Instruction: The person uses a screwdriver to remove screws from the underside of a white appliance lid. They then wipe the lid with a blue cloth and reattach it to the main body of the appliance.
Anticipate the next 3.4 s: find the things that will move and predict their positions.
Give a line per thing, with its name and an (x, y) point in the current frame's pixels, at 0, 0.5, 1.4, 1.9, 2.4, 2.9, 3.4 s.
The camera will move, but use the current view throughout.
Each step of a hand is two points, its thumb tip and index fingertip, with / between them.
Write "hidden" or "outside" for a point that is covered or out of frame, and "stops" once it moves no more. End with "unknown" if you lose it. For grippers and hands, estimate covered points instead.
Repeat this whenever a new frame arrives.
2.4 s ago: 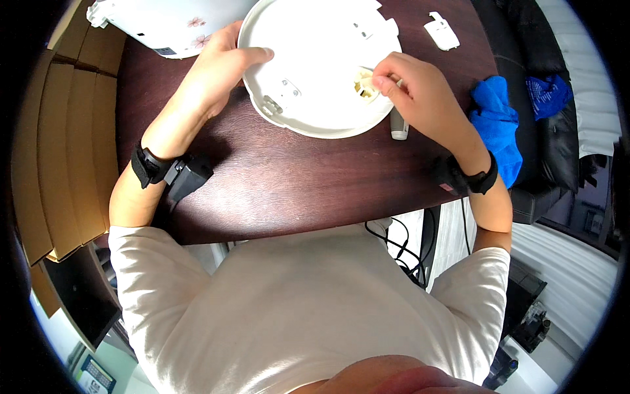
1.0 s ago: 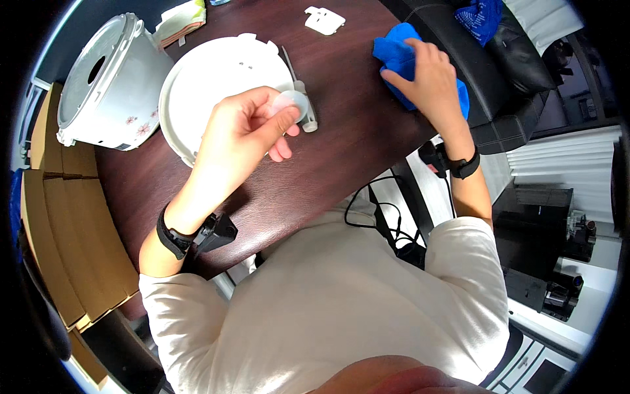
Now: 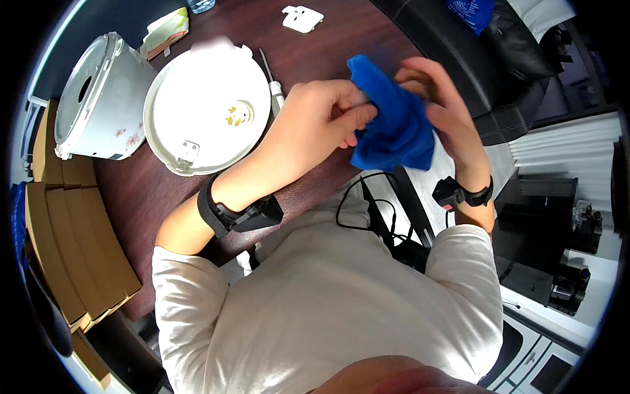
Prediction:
small translucent silicone cap: (360, 102) (343, 110) (332, 125) (330, 105) (333, 97) stops
blue cloth: (392, 118) (375, 124) (376, 123) (378, 124) (368, 121) stops
left hand: (371, 116)/(363, 122) (344, 117)/(339, 126) (335, 125)/(346, 134) (330, 106)/(344, 115) (324, 94)/(341, 99) (315, 97)/(334, 104) (326, 97)/(343, 109)
right hand: (413, 119)/(401, 67) (371, 106)/(372, 84) (357, 141)/(342, 114) (346, 132)/(345, 103) (351, 122)/(350, 97) (364, 140)/(350, 123) (356, 132)/(346, 108)

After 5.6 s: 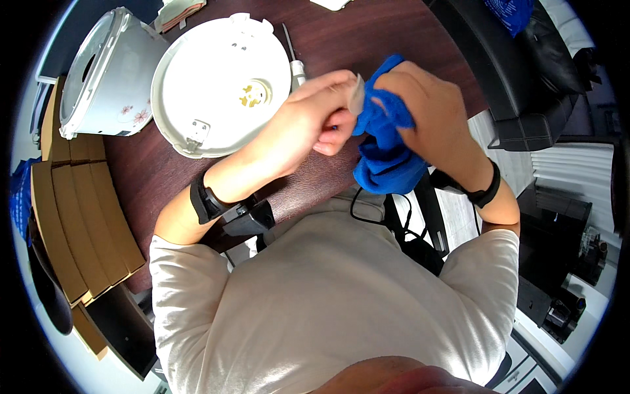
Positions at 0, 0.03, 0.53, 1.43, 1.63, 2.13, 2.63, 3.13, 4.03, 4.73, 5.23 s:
round white plastic lid: (220, 87) (220, 87) (220, 87) (220, 87) (220, 87) (220, 87) (220, 87) (220, 87) (213, 97) (221, 95) (222, 93)
small translucent silicone cap: (356, 95) (357, 90) (355, 91) (300, 54) (224, 44) (201, 63) (208, 70) (259, 95) (269, 84) (266, 87) (266, 88)
blue cloth: (391, 133) (392, 132) (391, 134) (419, 118) (443, 81) (429, 76) (407, 66) stops
left hand: (349, 86)/(358, 101) (346, 83)/(356, 98) (344, 78)/(359, 95) (275, 54)/(299, 49) (204, 36)/(233, 40) (189, 57)/(211, 65) (206, 62)/(217, 83) (205, 66)/(212, 75) (179, 67)/(160, 56) (184, 59)/(178, 49) (184, 57)/(177, 48)
right hand: (388, 119)/(377, 85) (393, 115)/(381, 81) (387, 104)/(378, 79) (435, 74)/(433, 57) (479, 19)/(472, 0) (412, 1)/outside (217, 69)/(225, 52) (269, 100)/(276, 95) (276, 81)/(296, 73) (271, 88)/(294, 86) (269, 89)/(297, 90)

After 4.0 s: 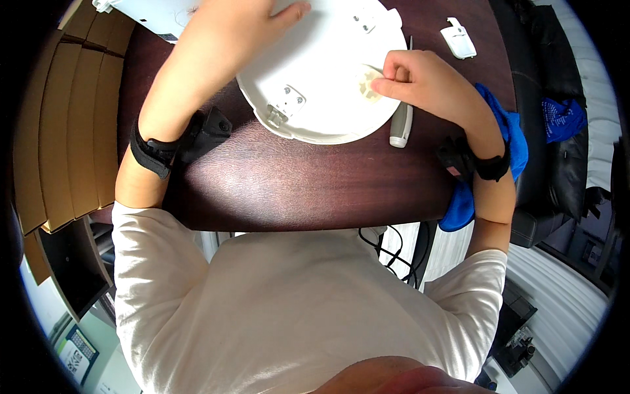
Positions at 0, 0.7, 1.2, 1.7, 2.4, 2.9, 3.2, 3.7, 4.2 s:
round white plastic lid: (322, 65) (320, 64) (322, 63) (322, 65) (322, 65) (323, 69) (325, 70) (335, 67) (341, 55)
small translucent silicone cap: (372, 85) (368, 87) (367, 87) (367, 91) (368, 91) (371, 93) (371, 93) (387, 89) (399, 75)
left hand: (302, 4)/outside outside outside outside outside outside outside outside outside
right hand: (375, 84)/(398, 90) (368, 89)/(388, 100) (366, 89)/(387, 105) (363, 87)/(390, 105) (356, 81)/(389, 108) (374, 68)/(375, 72) (394, 74)/(380, 75) (394, 75)/(374, 77) (497, 71)/(507, 78)

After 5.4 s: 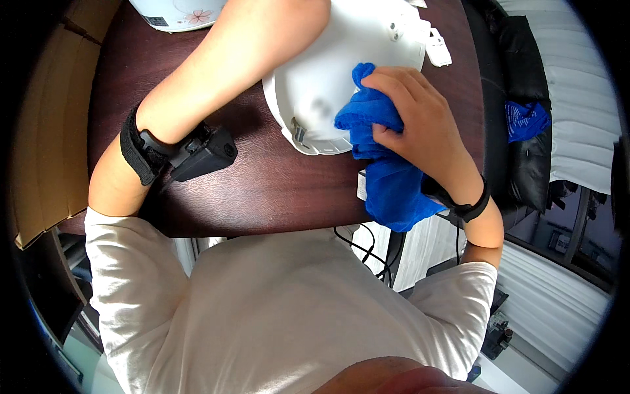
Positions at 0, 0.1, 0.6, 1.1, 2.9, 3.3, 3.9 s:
round white plastic lid: (343, 67) (346, 69) (347, 70) (343, 52) (343, 68) stops
small translucent silicone cap: hidden hidden (382, 101) (385, 75) (376, 97) stops
blue cloth: (389, 150) (391, 151) (409, 156) (393, 158) (411, 151) (455, 136) (440, 161)
right hand: (377, 118)/(368, 83) (384, 120)/(373, 85) (408, 110)/(398, 77) (390, 128)/(385, 93) (416, 91)/(410, 71) (503, 95)/(501, 77) (391, 116)/(408, 84)

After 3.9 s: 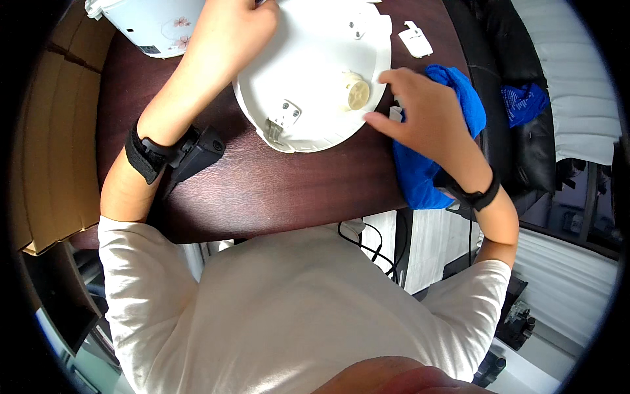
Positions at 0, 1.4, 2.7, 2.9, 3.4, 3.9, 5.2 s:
round white plastic lid: (313, 71) (296, 72) outside outside stops
grey-handled screwdriver: (396, 113) (444, 63) (464, 74) (464, 78) (461, 68) (447, 88) (430, 74)
white rice cooker body: (153, 24) (153, 24) (153, 24) (153, 24) (153, 24) outside outside
left hand: (277, 2)/outside (258, 29)/(275, 6) outside (331, 8)/outside outside outside unknown
right hand: (374, 111)/(386, 78) (439, 64)/(435, 74) (476, 68)/(450, 70) (474, 70)/(447, 71) (473, 58)/(446, 58) (440, 81)/(432, 89) (416, 82)/(418, 79)

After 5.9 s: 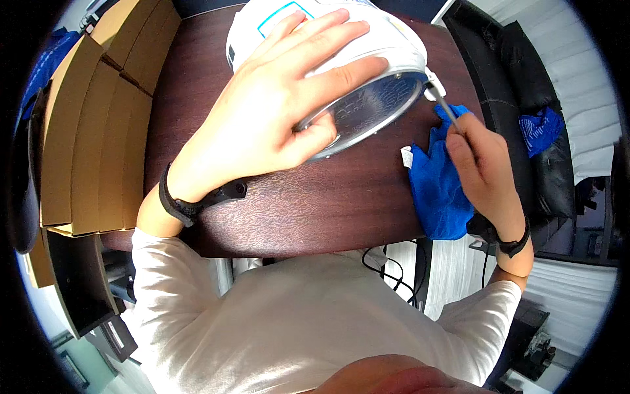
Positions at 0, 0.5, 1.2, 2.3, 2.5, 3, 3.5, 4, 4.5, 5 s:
grey-handled screwdriver: (453, 120) (443, 115) (436, 110) (434, 98) (428, 100) (409, 169) (432, 101) (417, 106) (434, 109) (428, 94)
left hand: (314, 106)/(373, 63) (338, 106)/(394, 41) (318, 89)/(378, 43) (330, 101)/(392, 62) unknown
right hand: (448, 141)/(449, 144) (437, 130)/(430, 143) (431, 121)/(429, 103) (431, 111)/(434, 96) (422, 114)/(419, 118) (410, 115)/(385, 150) (428, 113)/(436, 112) (406, 118)/(402, 137) (431, 121)/(432, 129) (424, 104)/(443, 117)

